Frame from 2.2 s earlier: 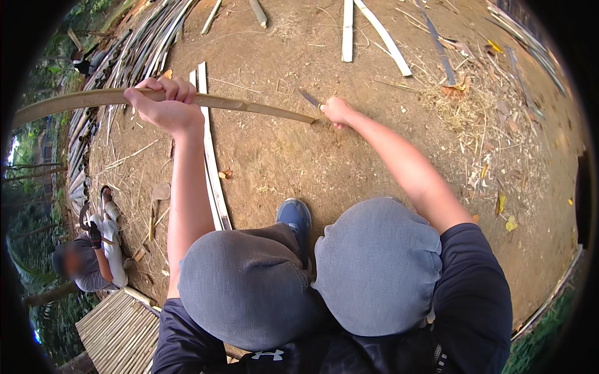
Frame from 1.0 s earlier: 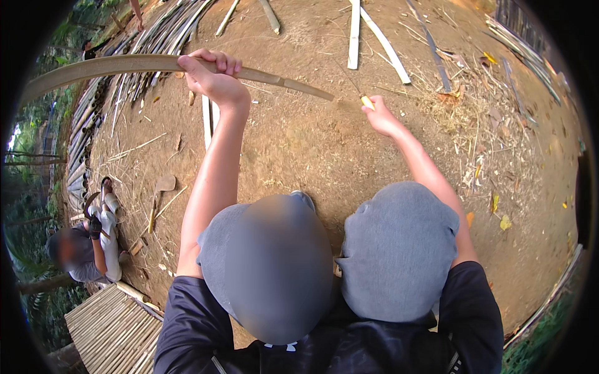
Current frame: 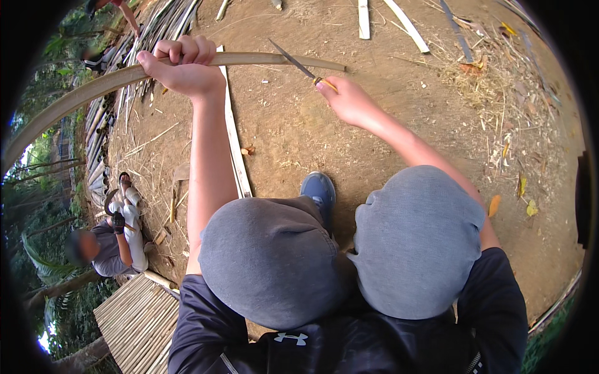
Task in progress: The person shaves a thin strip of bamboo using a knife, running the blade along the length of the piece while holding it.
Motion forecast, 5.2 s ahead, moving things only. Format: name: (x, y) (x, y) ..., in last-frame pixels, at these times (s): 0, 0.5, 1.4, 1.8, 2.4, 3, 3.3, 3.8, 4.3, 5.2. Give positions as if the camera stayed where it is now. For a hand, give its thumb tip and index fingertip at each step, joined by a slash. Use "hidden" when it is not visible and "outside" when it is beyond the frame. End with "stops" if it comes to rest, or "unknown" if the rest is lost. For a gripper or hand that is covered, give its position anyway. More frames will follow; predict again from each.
long thin bamboo strip: (230, 58) (224, 60) (224, 62) (226, 60) (225, 61) (231, 58) (215, 63) (209, 68) (215, 74) (208, 84)
yellow-handled knife: (311, 76) (305, 79) (312, 79) (313, 79) (314, 80) (328, 69) (289, 58) (284, 60) (262, 70) (279, 75)
left hand: (133, 59)/(176, 64) (132, 66)/(171, 65) (131, 69)/(171, 68) (133, 66)/(174, 66) (133, 67)/(173, 67) (135, 61)/(178, 65) (136, 70)/(170, 71) (142, 70)/(173, 72) (156, 62)/(177, 77) (153, 74)/(169, 91)
right hand: (319, 85)/(325, 93) (314, 88)/(319, 82) (321, 85)/(324, 82) (322, 84)/(324, 80) (324, 85)/(324, 79) (330, 79)/(336, 95) (305, 65)/(319, 75) (310, 63)/(324, 72) (304, 68)/(316, 76) (315, 78)/(325, 76)

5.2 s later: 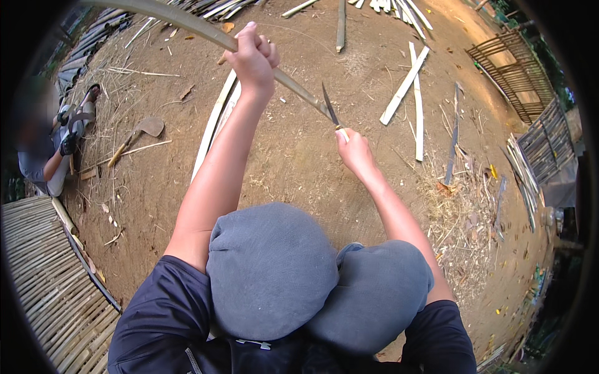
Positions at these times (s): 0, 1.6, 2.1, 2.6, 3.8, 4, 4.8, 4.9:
long thin bamboo strip: (284, 79) (300, 90) (295, 88) (297, 88) (299, 81) stops
yellow-handled knife: (334, 119) (379, 201) (379, 201) (379, 201) (391, 121) (367, 113) (353, 128) (353, 128)
left hand: (252, 22)/(247, 50) (274, 33)/(265, 63) (267, 33)/(259, 62) (261, 35)/(253, 61) (271, 19)/(268, 50) (267, 21)/(264, 51) stops

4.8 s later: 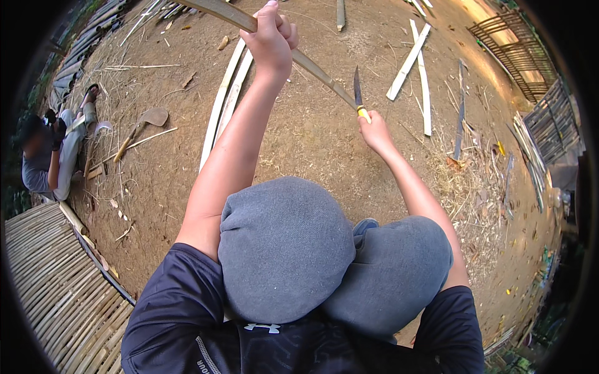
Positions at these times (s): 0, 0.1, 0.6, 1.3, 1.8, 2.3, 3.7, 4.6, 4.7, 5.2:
long thin bamboo strip: (300, 58) (300, 58) (300, 58) (301, 59) (308, 56) (334, 66) (320, 69) (310, 70) (309, 61) (299, 66)
yellow-handled knife: (359, 103) (359, 103) (354, 105) (353, 105) (381, 106) (402, 112) (372, 110) (357, 108) (363, 101) (362, 105)
left hand: (268, 1)/(267, 31) (266, 1)/(266, 31) (265, 2)/(264, 31) (268, 3)/(265, 33) (280, 2)/(274, 31) (287, 8)/(297, 41) (277, 18)/(282, 43) (270, 17)/(274, 43) (262, 19)/(269, 42) (253, 24)/(262, 44)
right hand: (359, 116)/(364, 117) (359, 116)/(363, 117) (356, 118)/(357, 125) (355, 118)/(357, 126) (383, 114)/(378, 125) (400, 122)/(396, 127) (366, 119)/(367, 127) (362, 120)/(363, 126) (360, 113)/(362, 118) (356, 116)/(359, 124)

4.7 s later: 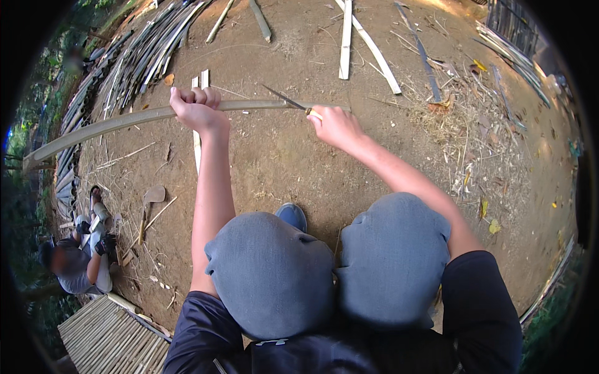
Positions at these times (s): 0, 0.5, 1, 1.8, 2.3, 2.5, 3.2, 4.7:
long thin bamboo strip: (229, 105) (226, 113) (226, 116) (230, 112) (233, 109) (230, 109) (259, 104) (255, 106)
yellow-handled knife: (301, 108) (303, 111) (308, 116) (316, 110) (359, 124) (350, 119) (360, 118) (344, 118)
left hand: (172, 97)/(188, 111) (170, 103)/(185, 115) (171, 101)/(186, 114) (174, 93)/(187, 111) (177, 88)/(187, 109) (177, 90)/(190, 108) (203, 71)/(217, 98) (201, 71)/(209, 102)
right hand: (308, 118)/(314, 120) (306, 122)/(315, 127) (319, 124)/(326, 130) (331, 122)/(336, 127) (359, 128)/(365, 131) (356, 125)/(362, 130) (362, 120)/(367, 137) (347, 130)/(355, 134)

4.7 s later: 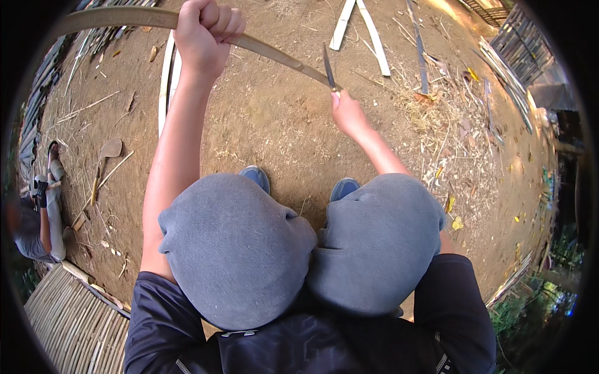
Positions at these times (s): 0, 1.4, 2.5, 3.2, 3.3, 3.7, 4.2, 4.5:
long thin bamboo strip: (247, 42) (240, 39) (237, 39) (233, 44) (234, 49) (243, 51) stops
yellow-handled knife: (331, 81) (334, 87) (347, 102) (324, 75) (314, 70) stops
left hand: outside/(196, 30) outside/(189, 28) outside/(189, 28) (194, 2)/(200, 28) (196, 4)/(204, 27) (199, 3)/(206, 29) outside/(212, 21) (197, 3)/(208, 26)
right hand: (333, 94)/(339, 100) (338, 100)/(346, 103) (347, 112)/(350, 115) (332, 83)/(336, 93) (328, 77)/(334, 88) (329, 75)/(333, 86) (328, 76)/(332, 82) (328, 78)/(329, 87)

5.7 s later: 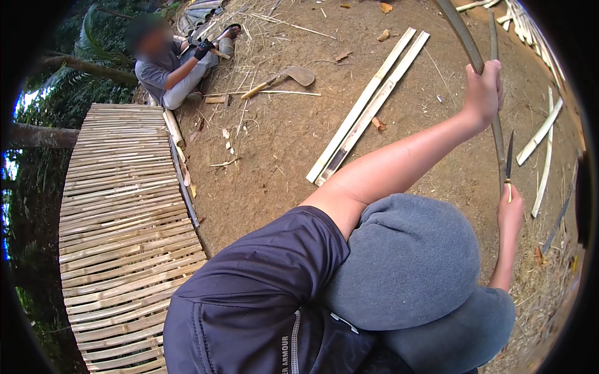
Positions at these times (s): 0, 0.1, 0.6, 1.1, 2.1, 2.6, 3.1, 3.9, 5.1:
long thin bamboo strip: (496, 129) (493, 128) (490, 115) (491, 111) (473, 101) (483, 106) (465, 100) (476, 103) (471, 101)
yellow-handled knife: (508, 172) (505, 169) (504, 172) (504, 169) (499, 176) (501, 178) (493, 174) (497, 180) (496, 181)
left hand: (491, 61)/(487, 84) (489, 60)/(485, 83) (483, 48)/(472, 73) (480, 49)/(470, 72) (460, 46)/(455, 64) (468, 48)/(461, 68) (446, 44)/(447, 64) (463, 44)/(459, 64) (457, 43)/(452, 63)
right hand: (508, 183)/(508, 184) (506, 182)/(506, 182) (504, 184)/(503, 187) (502, 184)/(499, 186) (495, 186)/(495, 191) (496, 190)/(494, 195) (490, 187)/(490, 193) (495, 197)/(495, 203) (493, 199)/(493, 202)

